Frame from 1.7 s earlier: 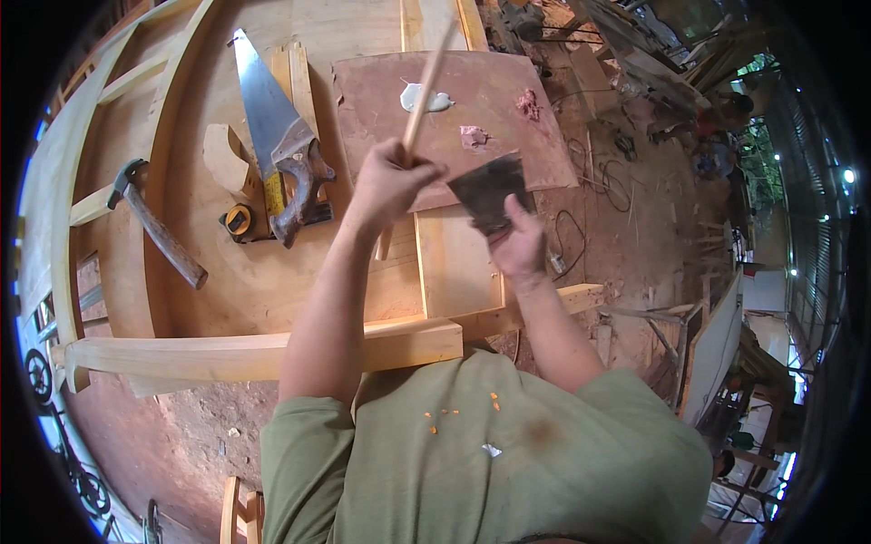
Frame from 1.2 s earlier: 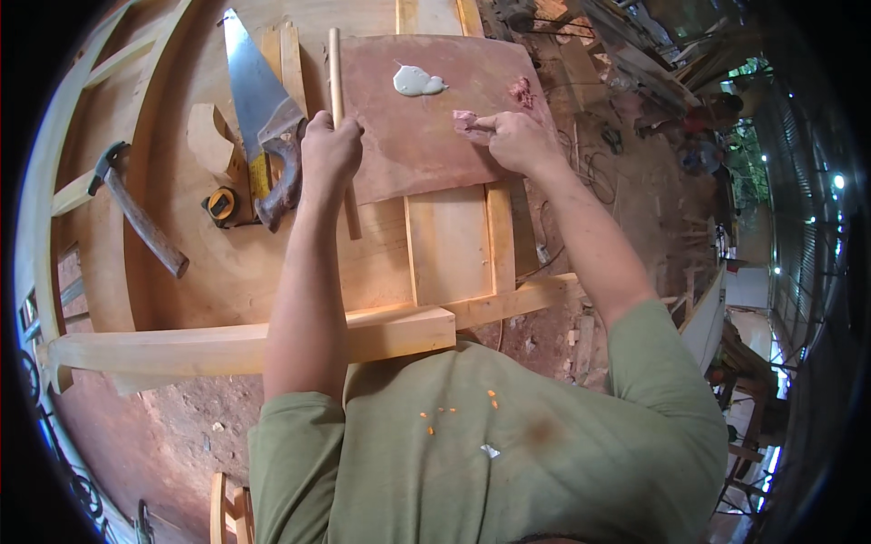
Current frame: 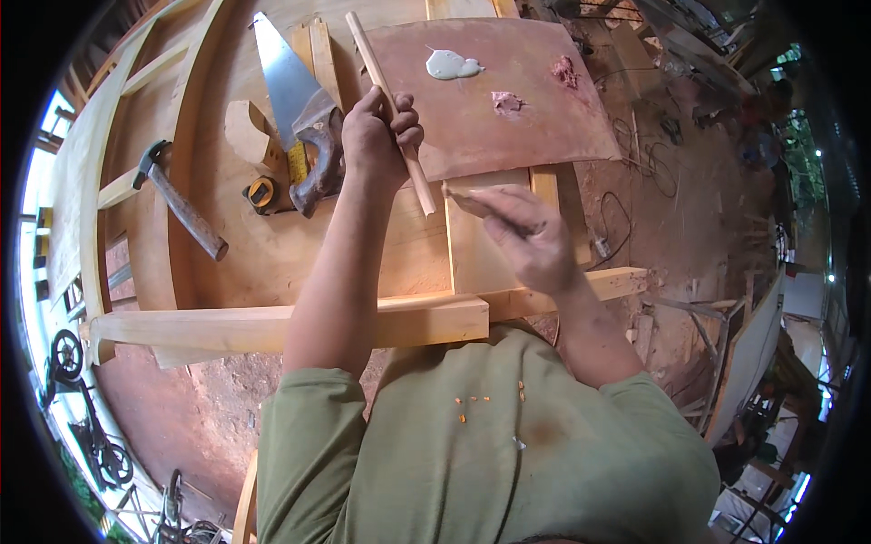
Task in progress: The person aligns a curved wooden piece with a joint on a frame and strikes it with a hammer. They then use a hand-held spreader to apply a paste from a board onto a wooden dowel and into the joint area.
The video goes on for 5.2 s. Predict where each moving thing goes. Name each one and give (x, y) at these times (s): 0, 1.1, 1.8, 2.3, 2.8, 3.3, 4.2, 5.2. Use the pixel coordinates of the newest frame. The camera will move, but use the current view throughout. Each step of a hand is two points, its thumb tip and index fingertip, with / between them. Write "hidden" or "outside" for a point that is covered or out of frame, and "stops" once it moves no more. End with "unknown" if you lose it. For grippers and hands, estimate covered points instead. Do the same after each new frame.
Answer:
dark flat paste spreader: (479, 208) (456, 189) (454, 205) (468, 204) (454, 210) (461, 196) (473, 196) (451, 194)
left hand: (374, 87)/(393, 97) (369, 85)/(381, 93) (365, 84)/(372, 97) (364, 86)/(375, 95) (365, 84)/(378, 90) (365, 83)/(377, 89) (371, 73)/(387, 89) (375, 68)/(389, 92)
right hand: (490, 221)/(474, 194) (493, 212)/(456, 196) (485, 223)/(459, 203) (494, 239)/(463, 217) (478, 226)/(455, 209) (485, 228)/(455, 214) (498, 228)/(466, 214) (476, 225)/(446, 207)

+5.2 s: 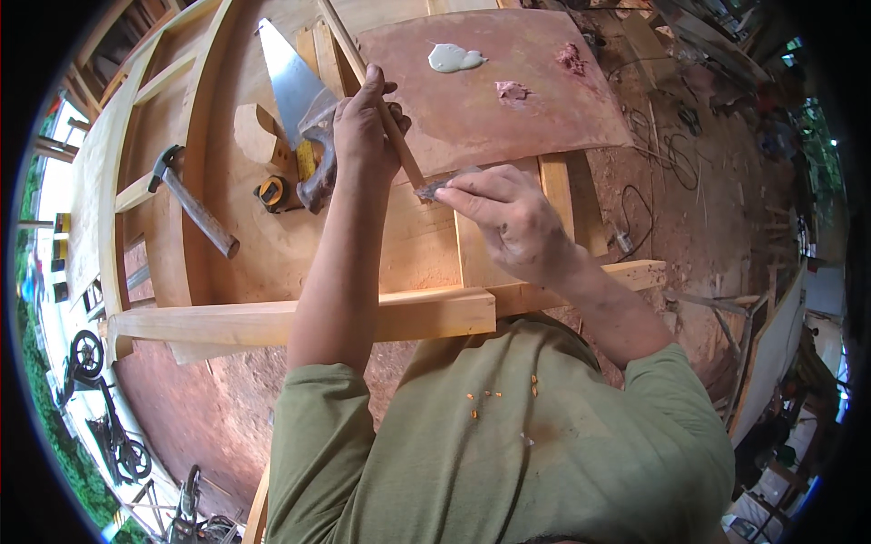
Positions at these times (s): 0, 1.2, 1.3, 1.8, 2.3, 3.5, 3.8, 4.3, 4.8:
dark flat paste spreader: (449, 184) (456, 188) (465, 189) (454, 184) (492, 213) (458, 188) (445, 182) (445, 192) (460, 198)
left hand: (369, 65)/(386, 87) (367, 69)/(386, 86) (366, 70)/(383, 87) (368, 67)/(389, 89) (349, 70)/(380, 71) (354, 74)/(374, 79) stops
right hand: (478, 215)/(444, 197) (478, 229)/(451, 205) (482, 231)/(455, 208) (481, 220)/(443, 202) (501, 220)/(487, 208) (493, 217)/(466, 192) (474, 221)/(441, 200) (479, 218)/(449, 193) (486, 228)/(465, 196)

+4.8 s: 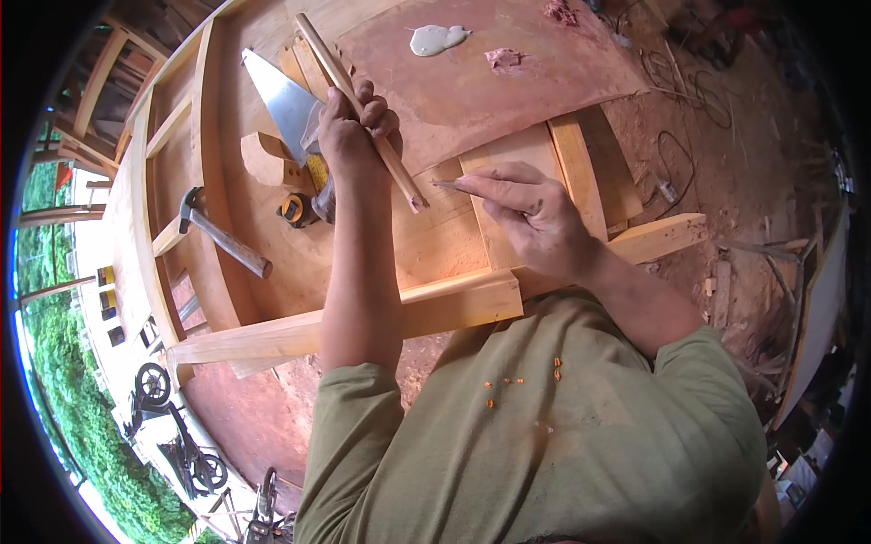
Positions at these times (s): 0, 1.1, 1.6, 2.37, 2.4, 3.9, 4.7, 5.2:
wooden dowel: (361, 112) (347, 113) (341, 117) (339, 117) (338, 117) (333, 120) (362, 105) (360, 104)
dark flat paste spreader: (460, 186) (467, 198) (452, 200) (463, 173) (459, 172) (431, 202) (463, 180) (472, 181)
left hand: (330, 90)/(353, 84) (319, 91)/(343, 86) (312, 95)/(332, 93) (308, 94)/(334, 98) (309, 94)/(334, 98) (301, 99)/(334, 99) (333, 79)/(354, 95) (348, 72)/(357, 99)
right hand: (495, 211)/(463, 184) (492, 221)/(460, 200) (481, 237)/(444, 223) (490, 210)/(458, 186) (491, 203)/(459, 179) (472, 217)/(438, 202) (490, 202)/(458, 185) (492, 200)/(460, 179)

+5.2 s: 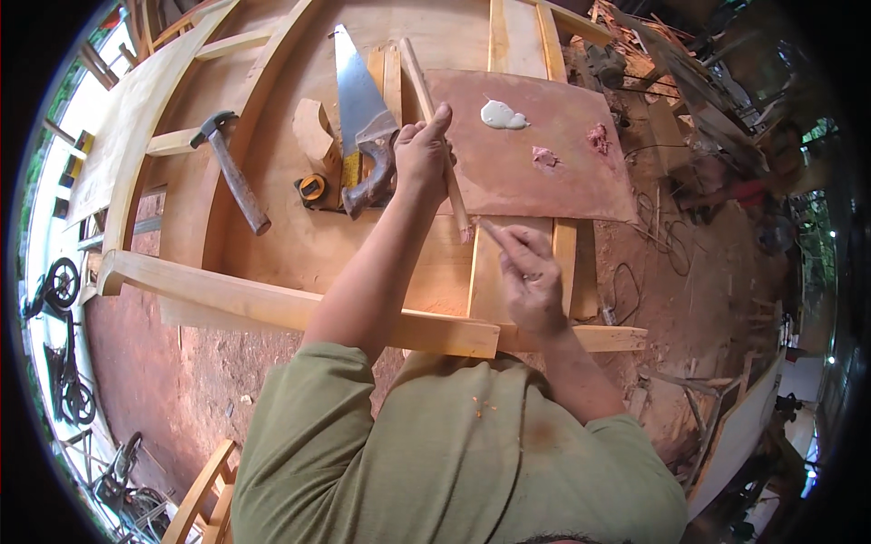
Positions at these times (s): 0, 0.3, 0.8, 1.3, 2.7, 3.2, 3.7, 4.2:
wooden dowel: (438, 133) (428, 130) (523, 176) (554, 322) (546, 359) (541, 346) (547, 345) (554, 352)
dark flat paste spreader: (497, 237) (550, 235) (564, 203) stops
left hand: (446, 104)/(437, 127) (438, 99)/(428, 119) (508, 200)/(488, 189) (548, 326)/(534, 309) (431, 308)/(413, 321) (441, 318)/(425, 319) (444, 313)/(411, 327) (420, 318)/(408, 321)
right hand: (505, 258)/(494, 231) (553, 259)/(554, 234) (618, 215)/(641, 210) (574, 350)/(574, 326) (580, 368)/(564, 356) (587, 351)/(573, 333) (575, 348)/(562, 335) (569, 362)/(563, 344)

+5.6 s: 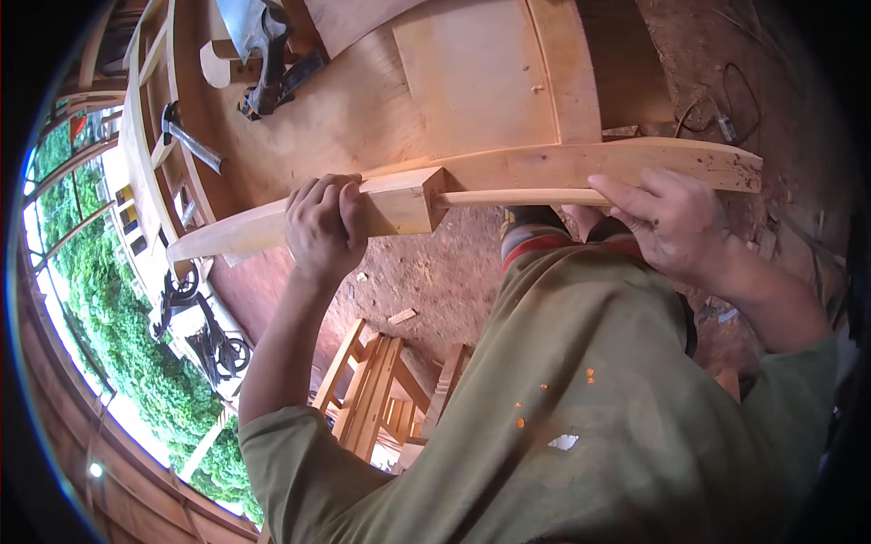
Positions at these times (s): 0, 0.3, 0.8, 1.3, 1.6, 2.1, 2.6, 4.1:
wooden dowel: (565, 197) (567, 200) (605, 192) stops
dark flat paste spreader: hidden hidden outside (657, 65) (507, 255) (482, 213) (494, 253) (542, 284)
left hand: (349, 186)/(353, 188) (355, 188)/(358, 191) (338, 180)/(343, 182) (334, 176)/(339, 180) (329, 183)/(336, 184) (327, 186)/(335, 190) (331, 184)/(337, 190) (367, 255)/(351, 203)
right hand: (620, 210)/(598, 179) (623, 205)/(601, 186) outside (637, 58)/(619, 39) (506, 258)/(488, 237) (492, 225)/(467, 202) (501, 226)/(489, 230) (569, 283)/(585, 222)

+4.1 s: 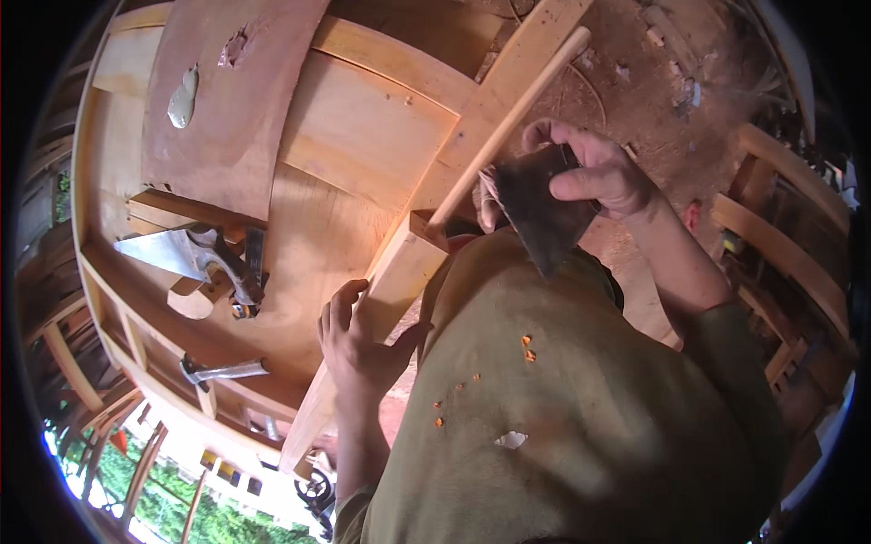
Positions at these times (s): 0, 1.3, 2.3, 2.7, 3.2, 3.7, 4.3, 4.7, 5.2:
dark flat paste spreader: (542, 204) (512, 271) (571, 199) (500, 216) (473, 234) (462, 273) (458, 240) (470, 205) (481, 230)
left hand: (423, 322)/(377, 298) (406, 391)/(364, 352) (397, 288)/(347, 305) (379, 274)/(325, 281) (384, 286)/(362, 271) (380, 288)/(358, 274) (381, 292)/(353, 278) (384, 293)/(345, 291) (391, 292)/(354, 288)
right hand: (560, 187)/(526, 143) (510, 294)/(496, 297) (580, 200)/(558, 181) (505, 217)/(490, 196) (473, 245)/(464, 213) (482, 274)/(456, 266) (465, 236)/(451, 226) (473, 209)/(455, 203) (490, 217)/(467, 211)

